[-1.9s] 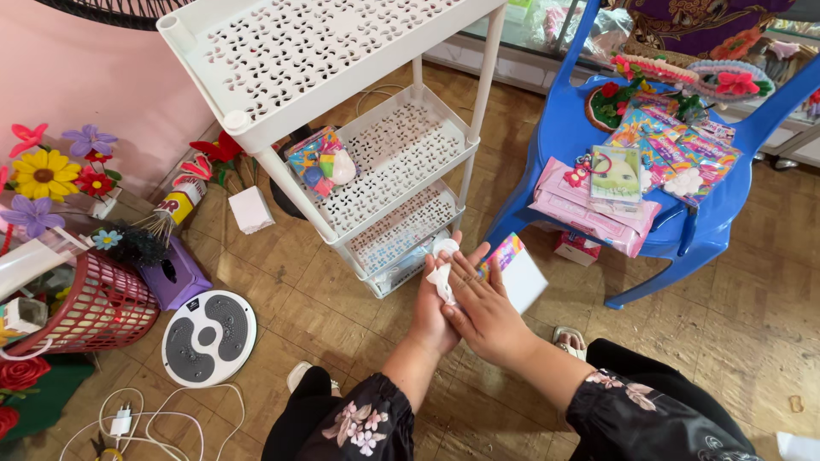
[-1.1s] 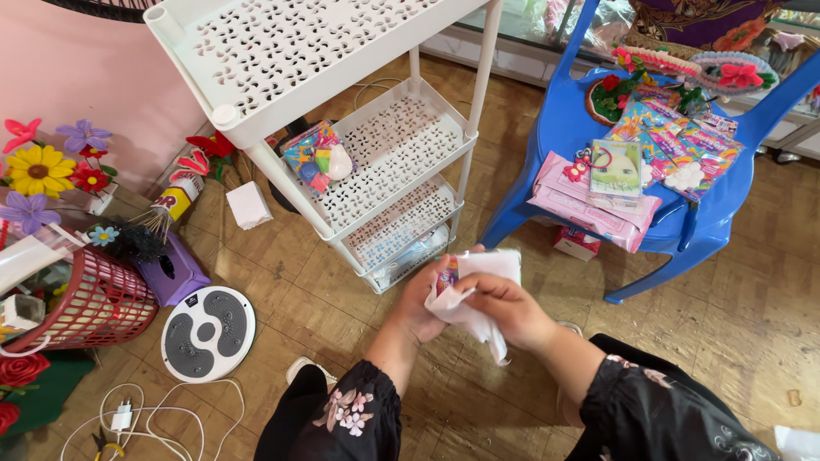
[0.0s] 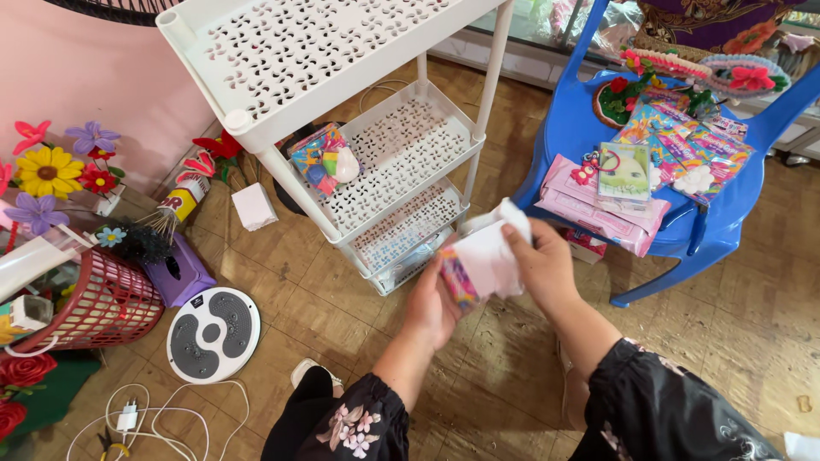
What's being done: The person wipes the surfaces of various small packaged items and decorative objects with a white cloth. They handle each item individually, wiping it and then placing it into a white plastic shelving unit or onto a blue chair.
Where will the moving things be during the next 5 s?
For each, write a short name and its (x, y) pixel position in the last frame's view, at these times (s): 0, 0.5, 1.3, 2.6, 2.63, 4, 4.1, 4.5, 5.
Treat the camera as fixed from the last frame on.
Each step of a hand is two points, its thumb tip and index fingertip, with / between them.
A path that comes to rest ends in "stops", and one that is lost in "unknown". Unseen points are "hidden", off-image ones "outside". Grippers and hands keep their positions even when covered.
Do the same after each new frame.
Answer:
white wiping cloth: (511, 228) (499, 253) (473, 232) (455, 234) (452, 232) (368, 210) (366, 208) (378, 208) (444, 263)
colorful craft packet with purple paint pot: (475, 266) (440, 267) (459, 277) (411, 192) (407, 190) hidden hidden (341, 172) (341, 172)
left hand: (436, 250)/(459, 237) (405, 244)/(427, 224) (452, 261)/(464, 246) (383, 248)/(398, 239) (375, 250)/(390, 245) (317, 196)/(304, 172) (321, 200)/(313, 180) (265, 198)/(259, 182) (368, 241)/(370, 227)
right hand: (505, 230)/(504, 224) (504, 262)/(501, 242) (495, 259)/(484, 238) (453, 198)/(444, 199) (450, 196)/(441, 196) (369, 214)/(367, 207) (366, 215)/(366, 206) (378, 203)/(379, 180) (441, 250)/(442, 234)

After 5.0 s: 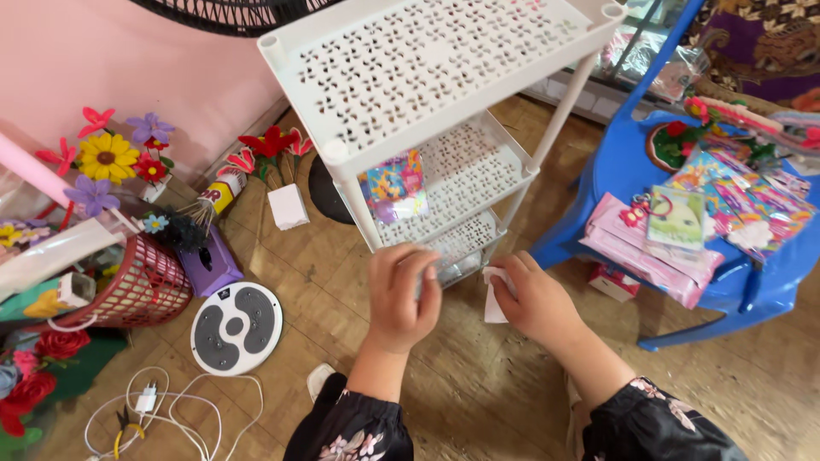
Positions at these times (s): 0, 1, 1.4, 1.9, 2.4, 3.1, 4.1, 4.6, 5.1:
white wiping cloth: (495, 296) (683, 291) (703, 258) (765, 233) (652, 275) (548, 282) (496, 310) (529, 310) (499, 322)
colorful craft packet with yellow paint pot: (766, 220) (766, 220) (766, 220) (797, 191) (601, 230) (507, 306) (461, 283) (476, 281) (460, 281)
left hand: (427, 270)/(432, 257) (562, 314)/(576, 299) (584, 290)/(596, 275) (588, 287)/(600, 274) (554, 284)/(550, 254) (478, 289)/(512, 280) (418, 275)/(484, 262) (470, 280)/(475, 265) (425, 281)/(479, 256)
right hand: (493, 282)/(494, 266) (701, 256)/(706, 257) (724, 240)/(717, 231) (806, 226)/(804, 212) (669, 242)/(651, 232) (551, 288)/(569, 268) (472, 363)/(457, 322) (517, 302)/(512, 278) (471, 376)/(465, 316)

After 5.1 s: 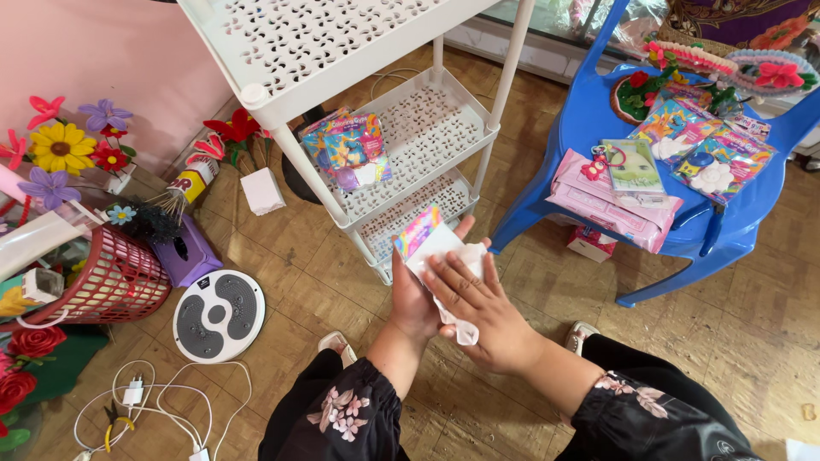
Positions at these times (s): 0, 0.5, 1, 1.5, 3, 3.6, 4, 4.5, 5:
white wiping cloth: (464, 275) (510, 273) (490, 232) (469, 247) (458, 270) (482, 203) (446, 167) (443, 178) hidden
colorful craft packet with yellow paint pot: (428, 243) (462, 269) (453, 270) (461, 298) (435, 255) (434, 167) (397, 149) (370, 160) (362, 161)
left hand: (390, 241)/(444, 216) (452, 252)/(493, 243) (397, 236)/(474, 230) (430, 244)/(489, 245) (401, 236)/(435, 231) (287, 210)/(301, 216) (318, 179)/(303, 165) (325, 180)/(307, 160) (320, 176)/(300, 166)
right hand: (440, 329)/(431, 273) (455, 293)/(478, 234) (493, 249)/(490, 215) (467, 282)/(448, 243) (456, 290)/(454, 252) (460, 201)/(458, 189) (432, 174)/(434, 165) (432, 182)/(429, 166) (412, 196)/(408, 180)

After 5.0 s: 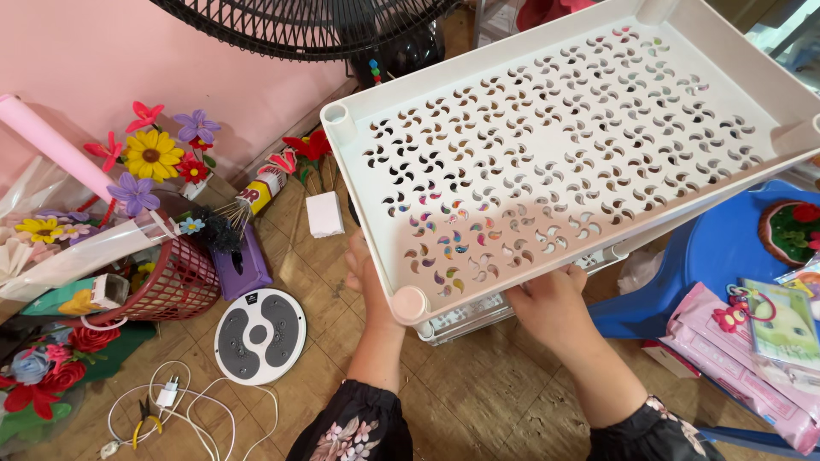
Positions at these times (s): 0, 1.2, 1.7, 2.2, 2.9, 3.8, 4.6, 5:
white wiping cloth: hidden (535, 315) (673, 355) outside outside (564, 398) (560, 382) (568, 382)
colorful craft packet with yellow paint pot: (464, 246) (469, 275) stops
colorful craft packet with blue paint pot: outside outside outside outside outside (623, 428) outside (559, 425)
left hand: (406, 245)/(386, 228) (382, 285)/(361, 270) unknown
right hand: (510, 287)/(507, 267) (521, 321)/(529, 291) (650, 367)/(676, 336) outside outside (573, 452)/(591, 393) (610, 429)/(597, 384) (586, 445)/(582, 396)

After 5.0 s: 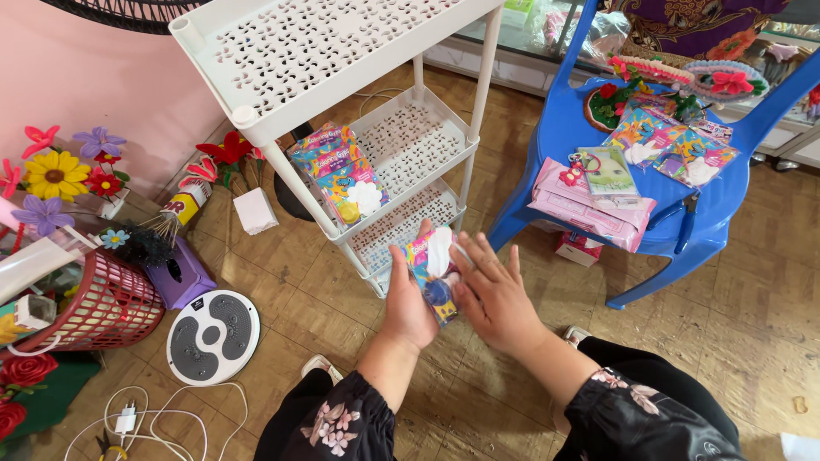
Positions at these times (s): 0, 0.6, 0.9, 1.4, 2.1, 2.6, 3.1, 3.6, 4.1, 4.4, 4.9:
white wiping cloth: (441, 250) (411, 293) (441, 251) (421, 302) (453, 276) (468, 274) (474, 252) (472, 252) (460, 269) (435, 320) (472, 266)
colorful craft packet with blue paint pot: (433, 274) (419, 252) (420, 262) (430, 256) (429, 250) (427, 261) (457, 289) (454, 292) (434, 279) (436, 265) (446, 283)
left hand: (388, 246)/(429, 219) (365, 254)/(403, 220) (373, 255)/(412, 218) (382, 253)/(426, 227) (396, 253)/(419, 235) (382, 260)/(427, 239) (407, 255)/(469, 245) (406, 252)/(469, 244) (391, 249)/(438, 228) (400, 246)/(442, 227) (409, 250)/(452, 233)
right hand: (464, 293)/(451, 255) (450, 319)/(429, 287) (455, 296)/(449, 252) (438, 330)/(427, 288) (474, 280)/(463, 265) (478, 292)/(461, 288) (482, 274)/(478, 253) (485, 274)/(474, 244) (470, 291)/(465, 268) (452, 326)/(441, 303) (479, 283)/(474, 266)

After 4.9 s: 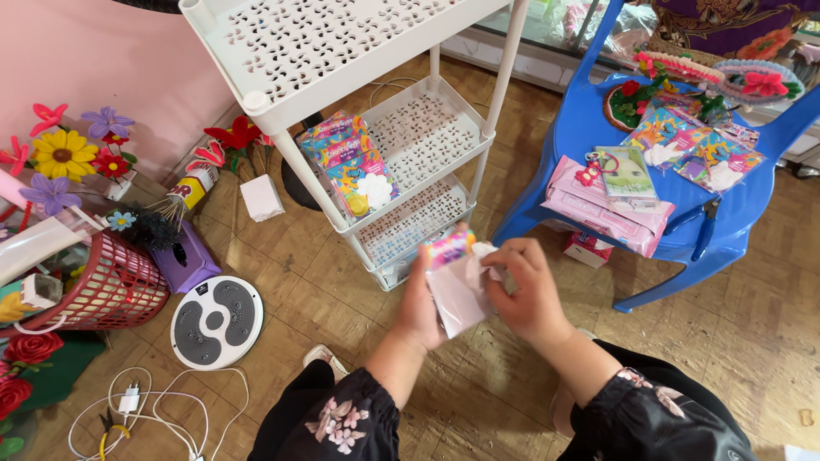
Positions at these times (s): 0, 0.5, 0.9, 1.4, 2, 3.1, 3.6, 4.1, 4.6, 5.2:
white wiping cloth: (484, 262) (483, 302) (444, 329) (493, 228) (468, 164) hidden hidden hidden (434, 181) (471, 289)
colorful craft packet with blue paint pot: (459, 280) (454, 286) (428, 269) (452, 196) (427, 128) hidden hidden hidden (380, 129) (380, 129)
white plastic tiered shelving cart: (378, 131) (378, 131) (378, 131) (378, 131) (397, 89) (411, 98) (411, 95) (407, 90) (402, 100) (387, 127)
left hand: (420, 245)/(464, 229) (419, 252)/(451, 235) (401, 257)/(427, 240) (371, 238)/(328, 226) (352, 219)/(327, 196) (343, 237)/(332, 216) (345, 239)/(332, 214) (340, 226)/(324, 207) (346, 251)/(336, 246) (465, 282)/(473, 279)
right hand: (491, 280)/(486, 263) (483, 310)/(476, 288) (441, 343)/(433, 282) (489, 226)/(484, 209) (466, 157)/(462, 143) (430, 150)/(424, 134) (421, 146)/(415, 130) (435, 167)/(429, 152) (443, 177)/(431, 156) (468, 276)/(466, 262)

